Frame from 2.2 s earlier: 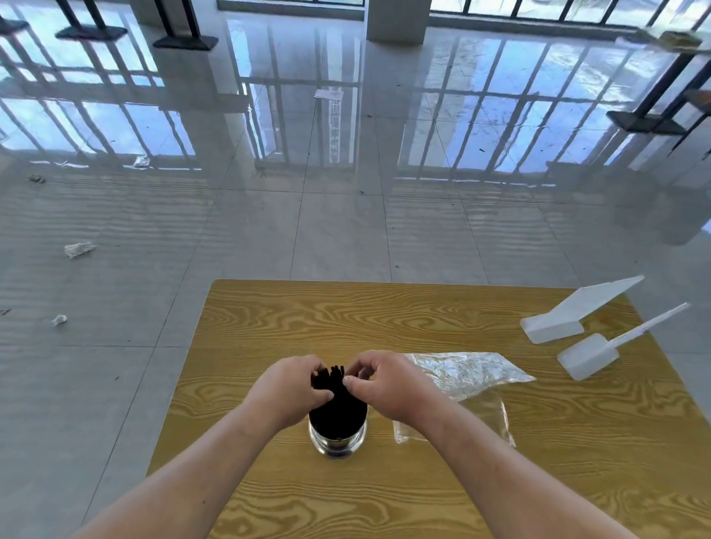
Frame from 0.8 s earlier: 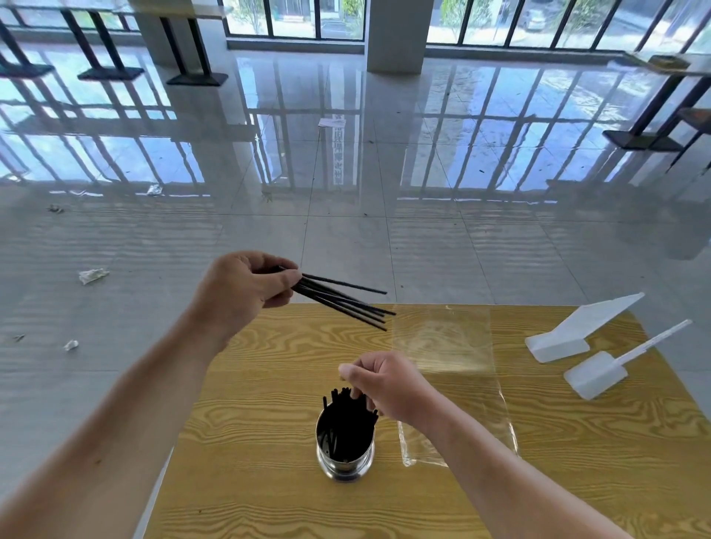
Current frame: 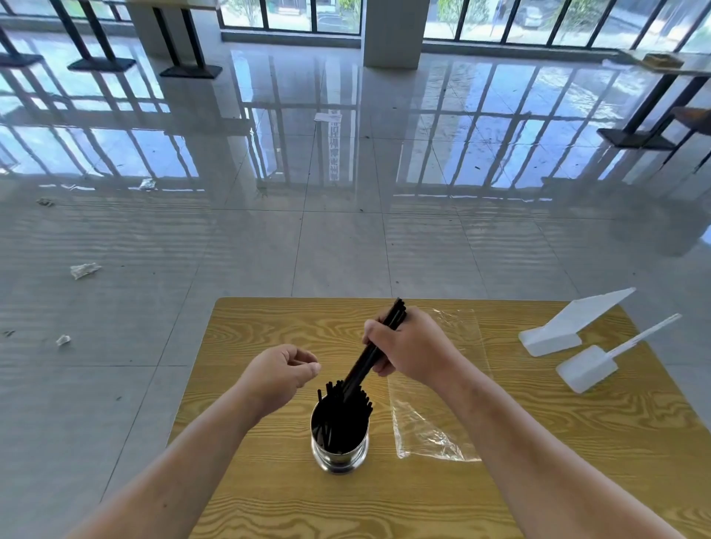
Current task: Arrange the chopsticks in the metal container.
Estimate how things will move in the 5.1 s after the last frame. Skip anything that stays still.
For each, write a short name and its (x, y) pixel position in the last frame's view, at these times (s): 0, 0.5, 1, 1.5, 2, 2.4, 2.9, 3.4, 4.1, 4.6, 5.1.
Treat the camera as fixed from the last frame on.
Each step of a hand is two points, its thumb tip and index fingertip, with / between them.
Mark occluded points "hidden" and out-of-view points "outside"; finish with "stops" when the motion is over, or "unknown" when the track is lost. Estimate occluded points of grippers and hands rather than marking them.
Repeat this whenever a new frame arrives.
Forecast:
bunch of black chopsticks: hidden hidden hidden (336, 395) (327, 373) (330, 319) (374, 330) (383, 341) hidden hidden hidden
left hand: (317, 365)/(317, 365) (337, 406)/(327, 370) (342, 393)/(345, 387) (340, 376)/(341, 372) (325, 341)/(325, 335) (319, 295)/(315, 289) (330, 328)/(332, 325) (330, 371)/(330, 370) (351, 396)/(337, 363) (352, 394)/(355, 387) (351, 385)/(351, 381)
right hand: (369, 323)/(368, 344) (360, 391)/(363, 386) (359, 411)/(359, 402) (367, 392)/(367, 394) (372, 371)/(369, 376) (363, 352)/(363, 374) (385, 302)/(347, 322) (371, 322)/(364, 346) (364, 383)/(365, 376) (363, 408)/(359, 402) (372, 395)/(371, 393)

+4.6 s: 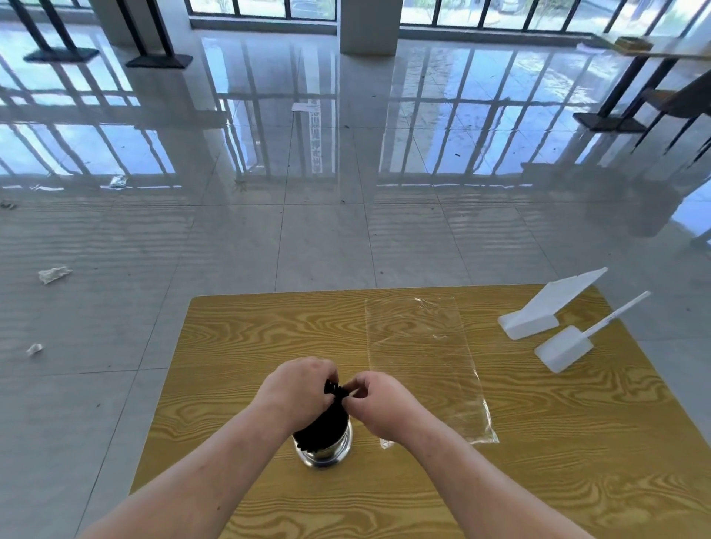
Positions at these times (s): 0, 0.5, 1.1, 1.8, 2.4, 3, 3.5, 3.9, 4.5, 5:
bunch of black chopsticks: hidden (327, 381) (309, 352) (356, 320) hidden hidden hidden hidden hidden hidden
bunch of black chopsticks: hidden hidden hidden hidden hidden hidden hidden (318, 417) (302, 395) (304, 398)
left hand: (333, 387)/(336, 380) (331, 378)/(330, 374) (300, 322)/(293, 317) (299, 337)/(298, 331) (302, 387)/(296, 361) (342, 459)/(318, 414) (322, 438)/(321, 436) (312, 399)/(315, 399) (296, 362)/(295, 364) (298, 366)/(299, 369)
right hand: (344, 400)/(340, 395) (353, 387)/(352, 385) (363, 364)/(355, 367) (364, 293)/(343, 311) (322, 394)/(329, 387) (345, 405)/(347, 410) (346, 440)/(338, 442) (346, 426)/(339, 432) (340, 415)/(333, 425) (302, 422)/(308, 383)

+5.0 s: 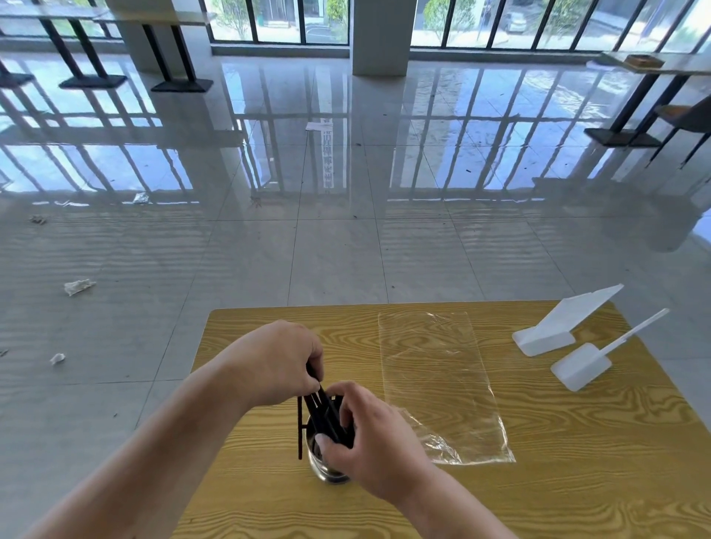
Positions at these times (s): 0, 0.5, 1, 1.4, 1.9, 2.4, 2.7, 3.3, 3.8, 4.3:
bunch of black chopsticks: (321, 411) (322, 411) (335, 381) (327, 350) (350, 411) (358, 351) (370, 353) hidden hidden hidden
left hand: (316, 379)/(316, 382) (318, 382)/(317, 385) (336, 368)/(336, 368) (317, 316)/(310, 326) (326, 370)/(318, 370) (336, 356)/(333, 387) (333, 364)/(330, 403) (312, 389)/(301, 394) (349, 454)/(313, 387) (363, 431)/(333, 373)
right hand: (319, 435)/(325, 397) (328, 405)/(332, 385) (320, 388)/(323, 392) (325, 372)/(326, 380) (323, 398)/(307, 407) (318, 354)/(321, 366) (352, 337)/(341, 369) (333, 407)/(337, 410) (359, 416)/(355, 417) (357, 421)/(338, 414)

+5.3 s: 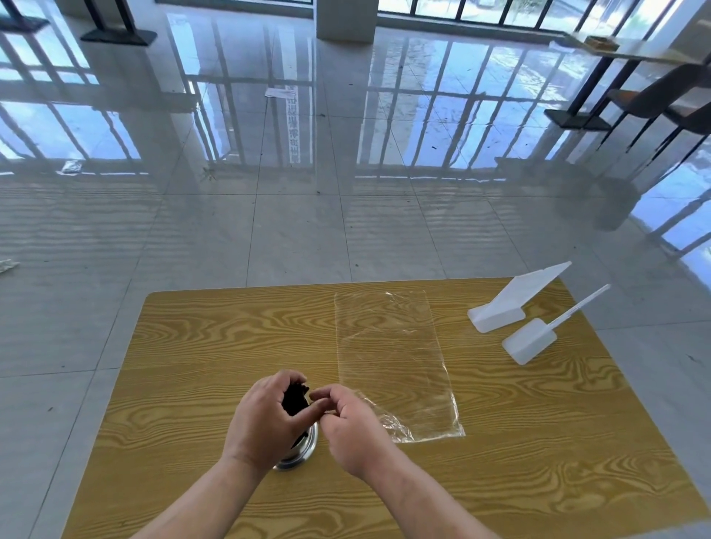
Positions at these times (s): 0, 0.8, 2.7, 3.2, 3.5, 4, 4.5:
bunch of black chopsticks: hidden (297, 403) (323, 396) (343, 353) (329, 356) (296, 363) (295, 374)
left hand: (328, 402)/(306, 386) (308, 394)/(294, 404) (349, 376)/(322, 390) (323, 391)/(300, 345) (314, 406)/(303, 405) (301, 389)/(286, 404) (299, 349)/(290, 402)
right hand: (323, 415)/(305, 399) (331, 406)/(321, 400) unknown

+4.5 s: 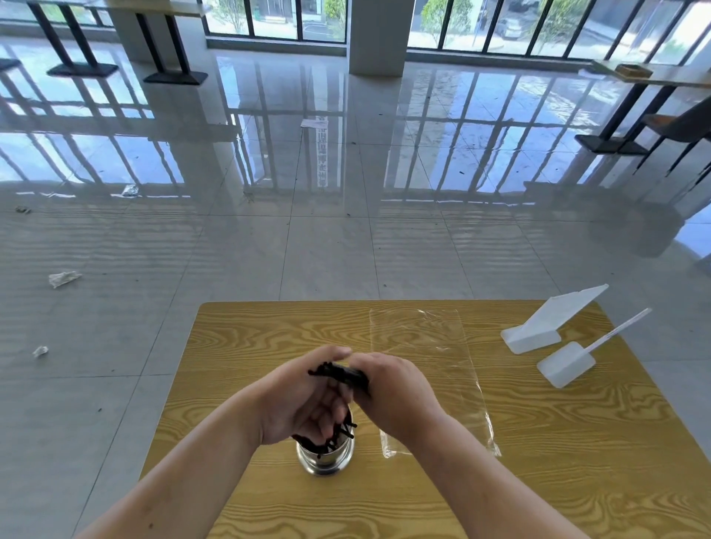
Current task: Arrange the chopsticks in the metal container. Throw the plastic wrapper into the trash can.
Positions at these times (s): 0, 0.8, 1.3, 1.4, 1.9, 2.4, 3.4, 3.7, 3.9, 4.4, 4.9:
bunch of black chopsticks: (347, 377) (375, 354) hidden hidden hidden hidden hidden hidden hidden hidden hidden
left hand: (352, 352)/(345, 399) (294, 305)/(310, 325) (312, 338)/(313, 348) (315, 344)/(316, 353) (343, 350)/(339, 357) (392, 348)/(384, 344) (423, 378)/(410, 367) (411, 384)/(392, 370) (408, 391)/(386, 379) (407, 396)/(388, 391) (423, 396)/(401, 383)
right hand: (357, 376)/(358, 389) (358, 341)/(371, 376) (323, 406)/(328, 405) (323, 407)/(327, 395) (353, 383)/(357, 371) (410, 370)/(419, 348) (468, 386)/(478, 369) (469, 392)/(481, 376) (472, 399)/(484, 386) (475, 404)/(482, 398) (493, 396)/(477, 387)

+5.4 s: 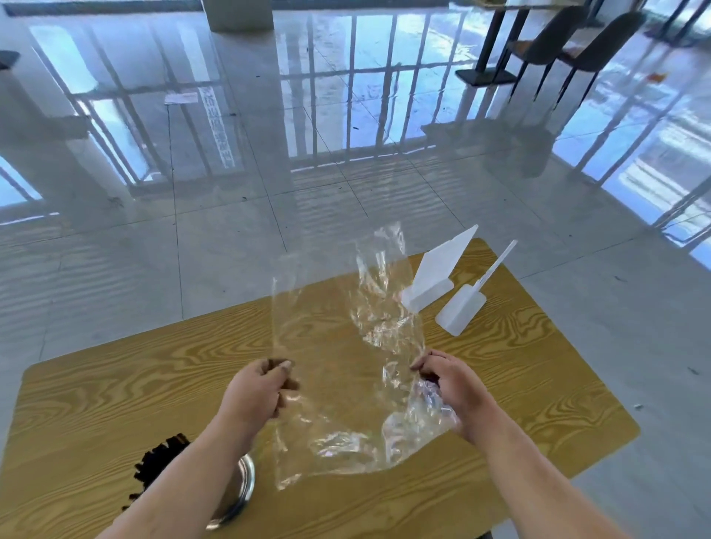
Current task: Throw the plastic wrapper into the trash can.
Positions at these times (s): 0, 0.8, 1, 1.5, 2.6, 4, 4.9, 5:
clear plastic wrapper: (350, 367) (308, 399) (294, 436) (251, 446) (413, 492) (666, 442) outside outside
left hand: (286, 364)/(290, 367) (207, 395)/(222, 399) (188, 397)/(213, 399) (139, 426)/(142, 388) (411, 524)/(412, 505) (629, 461)/(684, 468) outside outside
right hand: (422, 368)/(408, 372) (401, 403)/(381, 397) (380, 392)/(363, 397) (336, 431)/(321, 417) (414, 531)/(404, 500) (664, 486)/(605, 451) outside outside

